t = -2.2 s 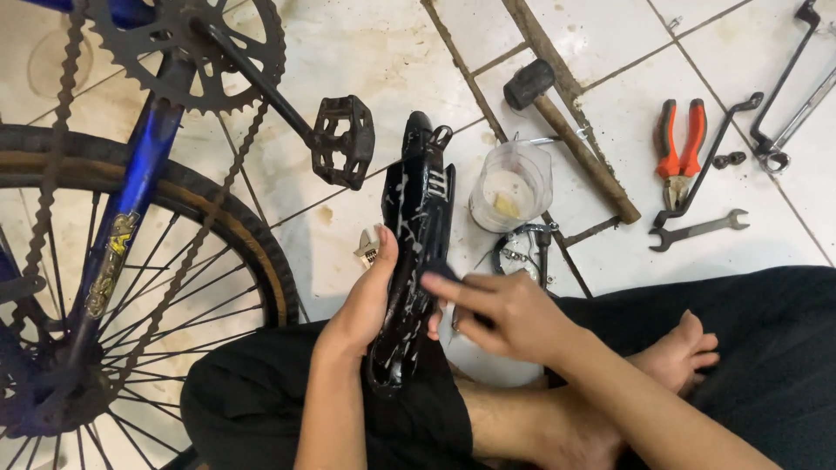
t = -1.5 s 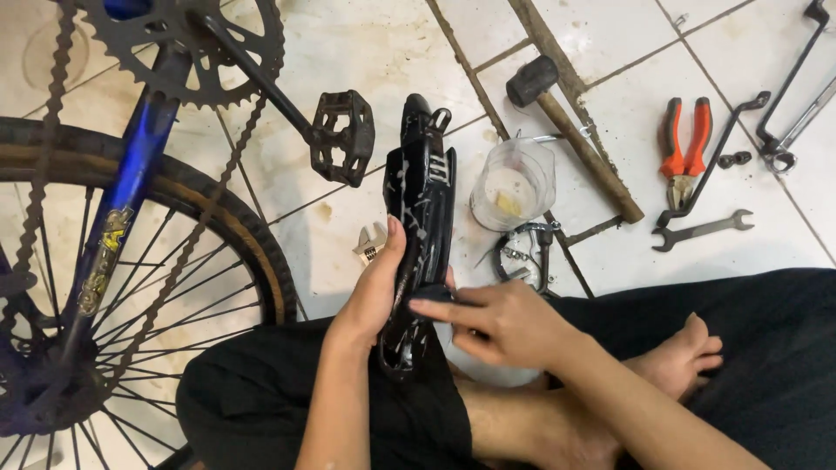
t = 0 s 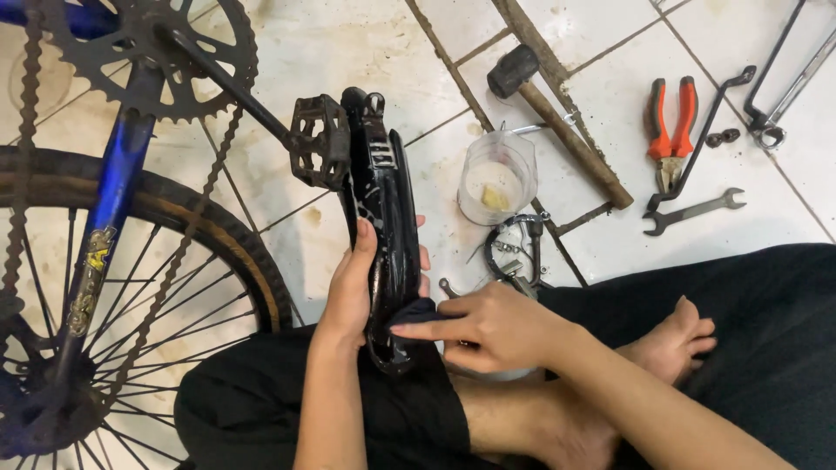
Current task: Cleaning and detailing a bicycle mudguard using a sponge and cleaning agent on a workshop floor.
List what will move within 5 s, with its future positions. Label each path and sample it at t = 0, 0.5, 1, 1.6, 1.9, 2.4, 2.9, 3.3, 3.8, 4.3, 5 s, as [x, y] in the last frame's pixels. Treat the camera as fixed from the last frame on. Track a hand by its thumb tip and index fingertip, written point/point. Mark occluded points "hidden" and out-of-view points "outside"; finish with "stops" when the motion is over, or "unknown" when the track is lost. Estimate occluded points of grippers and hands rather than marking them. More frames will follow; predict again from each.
black plastic mudguard: [389, 228] [387, 227] [379, 225] [370, 237] [366, 238] [355, 227] [346, 232] [353, 227] [360, 219] [380, 222] [393, 222]
dark cleaning cloth: [415, 315] [411, 329] [410, 308] [396, 325] [396, 321] [397, 295] [412, 288] [412, 285] [418, 292] [422, 306] [424, 314]
left hand: [357, 215]/[417, 219] [358, 209]/[415, 216] [348, 202]/[404, 209] [349, 205]/[393, 216] [346, 204]/[385, 214] [364, 208]/[397, 241] [368, 227]/[391, 238] [378, 237]/[388, 225] [386, 235]/[364, 207] [410, 240]/[388, 217] [419, 240]/[402, 220]
right hand: [446, 342]/[400, 336] [445, 349]/[395, 345] [445, 332]/[393, 322] [432, 340]/[379, 339] [435, 335]/[380, 335] [428, 316]/[381, 306] [439, 315]/[399, 296] [438, 311]/[395, 295] [449, 306]/[406, 303] [449, 314]/[405, 322] [452, 326]/[405, 333]

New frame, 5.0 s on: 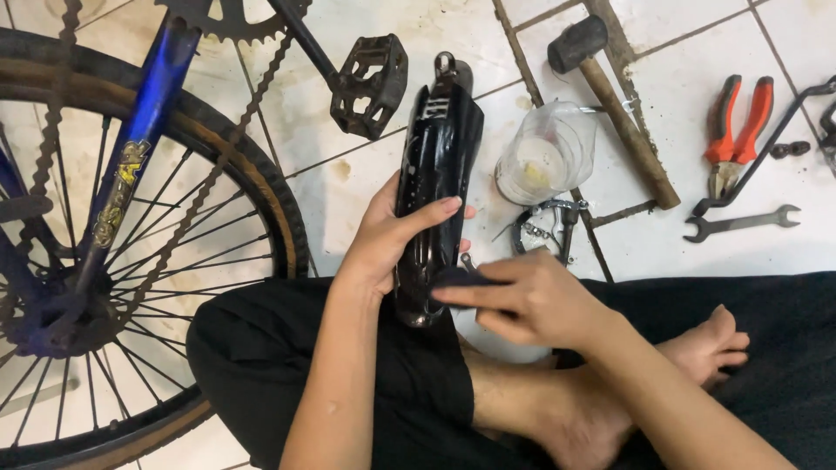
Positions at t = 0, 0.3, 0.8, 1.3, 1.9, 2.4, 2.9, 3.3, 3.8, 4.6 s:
black plastic mudguard: [438, 183] [444, 193] [451, 192] [461, 168] [477, 177] [483, 180] [494, 181] [490, 186] [494, 188] [484, 177]
dark cleaning cloth: [456, 282] [447, 292] [462, 263] [459, 282] [476, 259] [520, 201] [498, 240] [543, 189] [565, 182] [537, 189]
left hand: [464, 204]/[445, 183] [469, 215]/[450, 194] [474, 227]/[457, 195] [455, 236]/[450, 187] [439, 220]/[449, 189] [438, 234]/[454, 206] [439, 259]/[455, 226] [448, 277]/[457, 228] [453, 283]/[460, 233] [472, 270]/[469, 219]
right hand: [483, 298]/[435, 298] [470, 310]/[429, 311] [481, 288]/[442, 273] [484, 296]/[441, 291] [502, 280]/[459, 263] [521, 248]/[503, 201] [514, 262]/[483, 235] [541, 230]/[533, 182] [552, 231]/[553, 171] [530, 232]/[523, 176]

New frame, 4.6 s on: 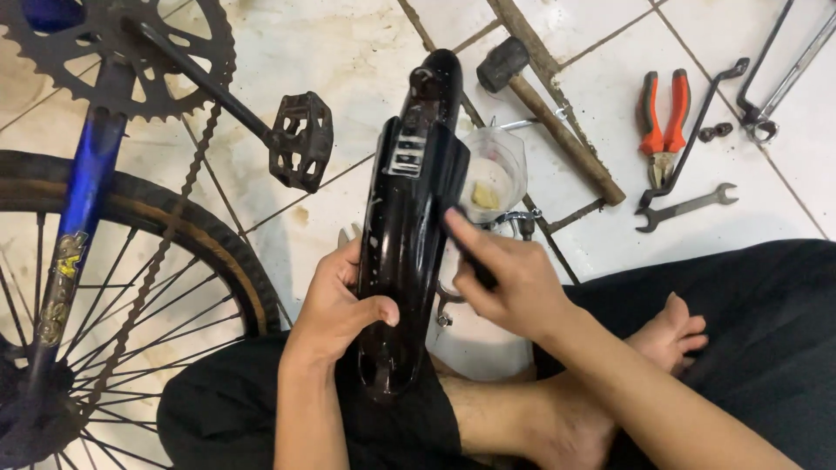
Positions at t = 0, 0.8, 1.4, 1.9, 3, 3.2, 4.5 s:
dark cleaning cloth: [461, 225] [444, 248] [445, 239] [443, 240] [475, 225] [493, 203] [487, 218]
left hand: [406, 316]/[402, 261] [419, 354]/[408, 265] [434, 350]/[412, 270] [417, 339]/[397, 289] [398, 337]/[386, 317] [399, 343]/[387, 322] [400, 341]/[393, 318]
right hand: [463, 265]/[444, 215] [463, 283]/[422, 250] [464, 280]/[425, 244] [468, 282]/[430, 240] [490, 263]/[463, 228] [502, 246]/[479, 198] [489, 250]/[470, 221]

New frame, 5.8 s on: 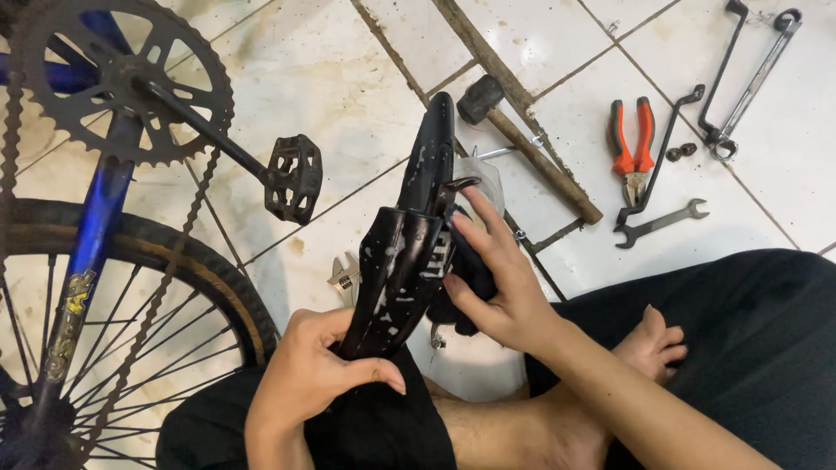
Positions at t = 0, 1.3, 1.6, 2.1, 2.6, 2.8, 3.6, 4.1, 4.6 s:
black plastic mudguard: [405, 245] [393, 259] [389, 256] [389, 258] [383, 259] [386, 256] [386, 257] [389, 265] [394, 263]
dark cleaning cloth: [468, 268] [441, 260] [443, 256] [445, 254] [448, 254] [454, 257] [449, 248] [441, 249] [447, 245]
left hand: [396, 381]/[377, 359] [372, 312]/[355, 228] [371, 314]/[351, 228] [371, 318]/[350, 228] [370, 314]/[341, 227] [375, 313]/[343, 227] [377, 316]/[339, 226] [377, 322]/[348, 230] [376, 317]/[353, 228]
right hand: [453, 280]/[450, 217] [455, 313]/[425, 249] [464, 305]/[423, 254] [469, 298]/[427, 253] [463, 291]/[437, 241] [459, 289]/[443, 229] [464, 287]/[442, 232] [464, 299]/[429, 249] [460, 291]/[432, 233]

